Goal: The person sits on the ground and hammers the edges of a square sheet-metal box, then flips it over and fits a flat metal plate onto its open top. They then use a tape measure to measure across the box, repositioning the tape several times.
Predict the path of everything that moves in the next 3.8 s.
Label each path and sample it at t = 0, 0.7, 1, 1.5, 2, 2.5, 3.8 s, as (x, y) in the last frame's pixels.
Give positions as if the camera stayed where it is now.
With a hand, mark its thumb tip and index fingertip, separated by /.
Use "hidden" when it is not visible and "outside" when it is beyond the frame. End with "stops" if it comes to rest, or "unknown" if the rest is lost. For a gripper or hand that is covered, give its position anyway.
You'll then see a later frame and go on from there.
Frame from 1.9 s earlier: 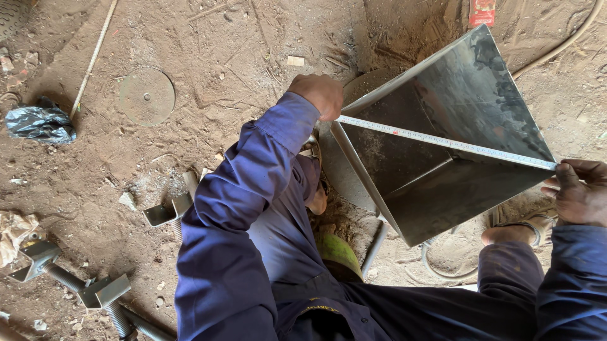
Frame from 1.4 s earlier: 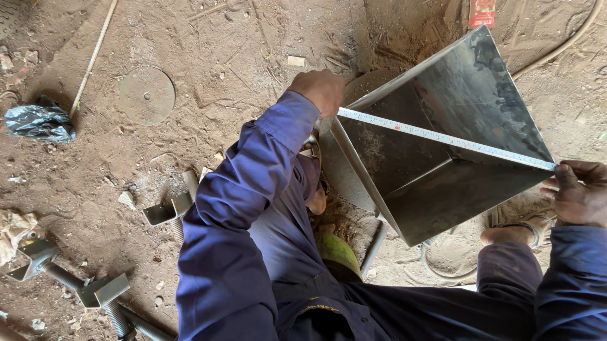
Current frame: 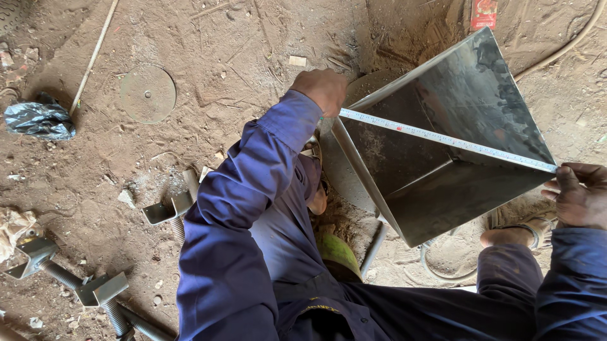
green tape measure: (442, 138) (440, 136) (434, 125) (399, 206) (400, 201) (394, 234) (386, 234)
left hand: (329, 104)/(332, 100) (332, 104)/(330, 99) (330, 136)/(332, 133) (387, 256)/(384, 262) (393, 243)/(392, 248) (395, 270)/(393, 282) (388, 266)/(388, 277)
right hand: (563, 164)/(561, 167) (563, 159)/(561, 163) outside (550, 170)/(552, 169) (548, 183)/(552, 179) (561, 195)/(557, 196) (543, 204)/(548, 197)

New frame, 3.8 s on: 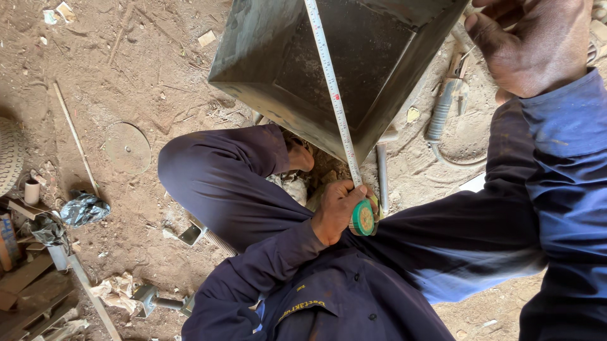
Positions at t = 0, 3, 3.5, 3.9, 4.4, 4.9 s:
green tape measure: (349, 156) outside outside outside outside (312, 44)
square sheet-metal box: (337, 57) (352, 29) (347, 37) (331, 26) stops
left hand: (364, 187)/(372, 196) outside outside unknown
right hand: (473, 23)/(482, 9) outside outside (407, 106)/(431, 79) (329, 156)/(325, 138) outside

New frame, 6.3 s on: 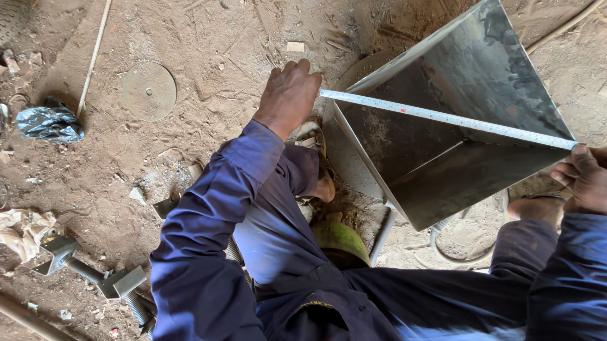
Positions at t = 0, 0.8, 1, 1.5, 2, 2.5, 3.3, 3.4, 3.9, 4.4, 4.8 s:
green tape measure: (441, 117) (443, 120) (443, 118) (469, 131) (389, 185) (393, 191) (392, 218) (392, 219) (391, 217) (389, 174) (346, 240)
left hand: (308, 90)/(312, 89) (309, 85)/(305, 94) (309, 83)/(303, 93) (311, 122)/(307, 126) (373, 234)/(369, 241) (380, 249)/(380, 253) (390, 262)/(389, 271) (390, 262)/(389, 271) (388, 261)/(386, 271) (384, 229)/(385, 237) (365, 229)/(364, 218)
right hand: (580, 144)/(572, 149) (583, 145)/(571, 150) (582, 145)/(572, 150) outside/(605, 149) (581, 156)/(586, 155) (573, 165)/(578, 164) (571, 180)/(573, 181) (570, 181)/(572, 180) (568, 182)/(570, 184) (553, 173)/(560, 168) (555, 173)/(562, 169)

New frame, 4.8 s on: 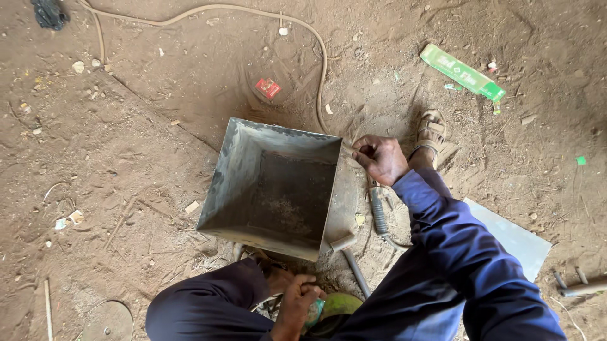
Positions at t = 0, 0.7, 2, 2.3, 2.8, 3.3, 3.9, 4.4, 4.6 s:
green tape measure: (314, 311) (300, 215) (311, 187) (314, 196) (299, 168) (309, 144) (314, 140) stops
left hand: (317, 288)/(316, 280) (309, 225)/(310, 202) (312, 206)/(298, 167) (317, 205)/(311, 181) (229, 151)/(225, 147) (227, 124)/(223, 120) (233, 126)/(229, 122) (232, 128)/(229, 125) (230, 131)/(230, 123)
right hand: (354, 154)/(356, 149) (338, 171)/(342, 169) (318, 197)/(312, 178) (315, 207)/(309, 189) (359, 186)/(351, 182) (387, 164)/(380, 161) (394, 162)/(383, 149) stops

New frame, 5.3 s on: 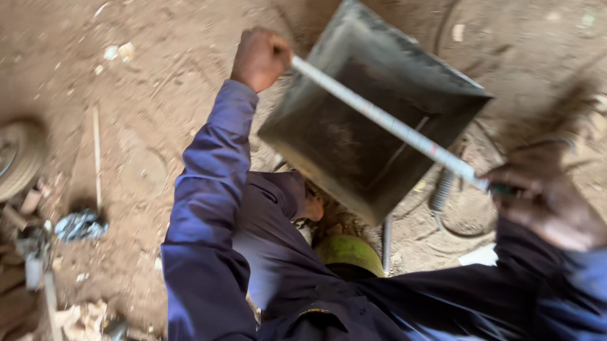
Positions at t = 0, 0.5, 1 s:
green tape measure: (398, 129) (358, 199) (343, 202)
left hand: (286, 53)/(286, 52) (261, 127)/(263, 123) (254, 134)/(255, 128)
right hand: (494, 204)/(482, 182) (430, 268)/(408, 243) (422, 275)/(400, 250)

